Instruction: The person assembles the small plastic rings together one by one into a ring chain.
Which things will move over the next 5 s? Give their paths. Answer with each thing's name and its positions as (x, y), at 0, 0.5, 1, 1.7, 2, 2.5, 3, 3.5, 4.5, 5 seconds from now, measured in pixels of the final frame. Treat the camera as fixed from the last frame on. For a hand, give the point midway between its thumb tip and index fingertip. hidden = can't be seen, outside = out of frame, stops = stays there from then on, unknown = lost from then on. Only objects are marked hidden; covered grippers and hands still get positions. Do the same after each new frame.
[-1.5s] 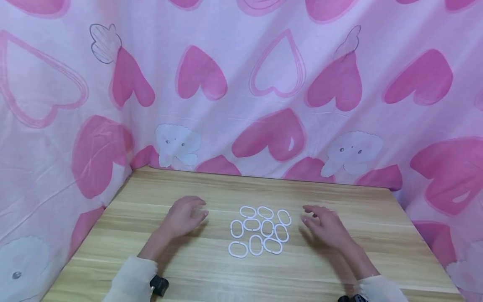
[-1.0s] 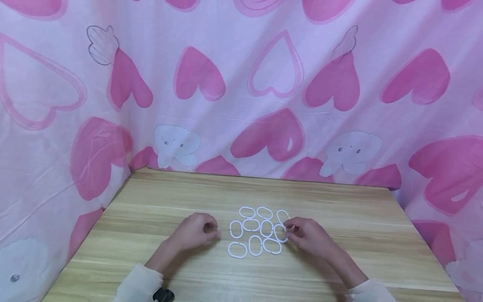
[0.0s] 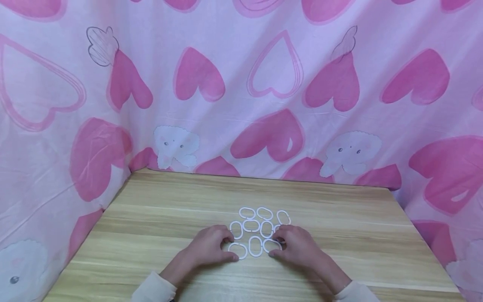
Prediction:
white plastic ring: (272, 246) (273, 246) (272, 245) (271, 244) (271, 248) (271, 247) (265, 242) (257, 240) (250, 244) (250, 247)
left hand: (236, 254) (236, 253) (236, 254) (236, 250) (235, 248) stops
right hand: (272, 251) (272, 250) (272, 251) (271, 249) (271, 246) (271, 244) (268, 242) (262, 237) (253, 241) (253, 244)

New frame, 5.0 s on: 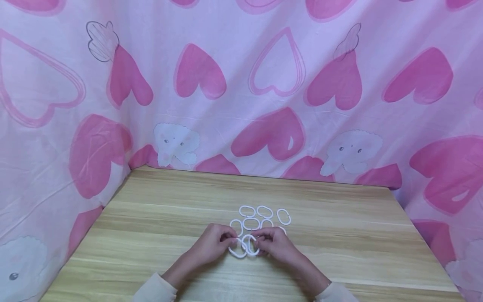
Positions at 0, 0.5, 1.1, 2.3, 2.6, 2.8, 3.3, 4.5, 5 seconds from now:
white plastic ring: (251, 245) (247, 248) (245, 250) (241, 250) stops
white plastic ring: (265, 212) (265, 212) (265, 212) (265, 212) (265, 212) (265, 212) (267, 210) (266, 217) (256, 231)
left hand: (238, 244) (231, 247) (239, 250) (239, 261) (239, 260) (240, 259) stops
right hand: (254, 242) (250, 246) (249, 248) (258, 225) (272, 208) (271, 207) (271, 209) (271, 215) (262, 235)

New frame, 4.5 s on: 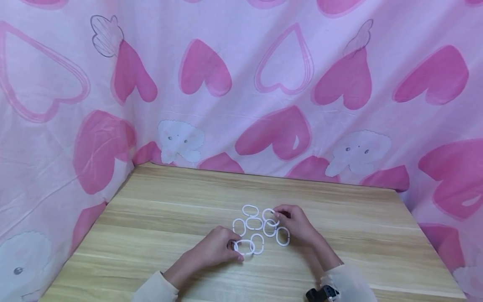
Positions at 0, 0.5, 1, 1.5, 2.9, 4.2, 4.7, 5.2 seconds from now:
white plastic ring: (244, 247) (243, 246) (240, 245) (240, 246) (234, 252) hidden hidden hidden
white plastic ring: (270, 217) (260, 232) (252, 249) (247, 252) (250, 254) stops
left hand: (244, 254) (242, 256) (239, 255) (240, 256) (238, 256) (250, 265) (248, 266) (245, 266)
right hand: (275, 215) (266, 235) (256, 253) (252, 255) (252, 251) (251, 252) (250, 252) (254, 241)

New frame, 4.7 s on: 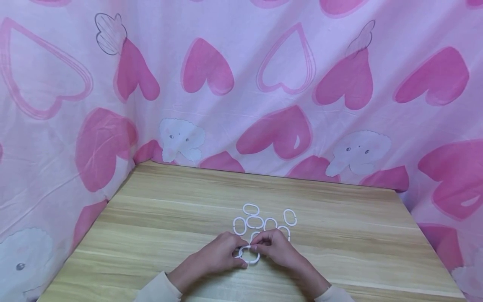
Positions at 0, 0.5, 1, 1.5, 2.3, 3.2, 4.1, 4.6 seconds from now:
white plastic ring: (250, 255) (249, 254) (249, 253) (250, 253) (249, 253) (244, 245) (237, 229) (236, 231)
white plastic ring: (239, 226) (239, 226) (239, 226) (240, 226) (245, 222) (257, 216) (248, 234) (242, 235)
left hand: (249, 264) (246, 264) (246, 263) (248, 262) (246, 264) (242, 256) (236, 240) (237, 238)
right hand: (251, 250) (255, 239) (245, 224) (239, 229) (243, 226) (259, 215) (249, 233) (242, 236)

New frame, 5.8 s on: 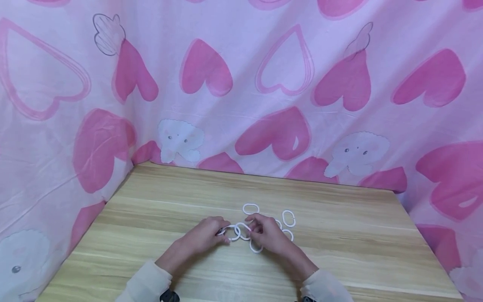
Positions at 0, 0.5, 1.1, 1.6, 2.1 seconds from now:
left hand: (231, 240) (234, 234) (238, 232) stops
right hand: (246, 230) (243, 231) (247, 224) (260, 220) (263, 218)

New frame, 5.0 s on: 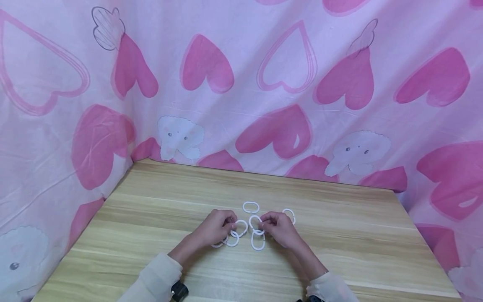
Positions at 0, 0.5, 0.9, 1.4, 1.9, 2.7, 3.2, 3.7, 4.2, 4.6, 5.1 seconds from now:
left hand: (237, 228) (234, 228) (234, 228) (237, 228) (238, 231) (251, 239) (251, 240) (250, 241) (251, 241) (250, 241) (249, 235)
right hand: (261, 226) (258, 227) (253, 228) (256, 226) (256, 224) (256, 224) (258, 222) (258, 208) (249, 208) (254, 209) (254, 204)

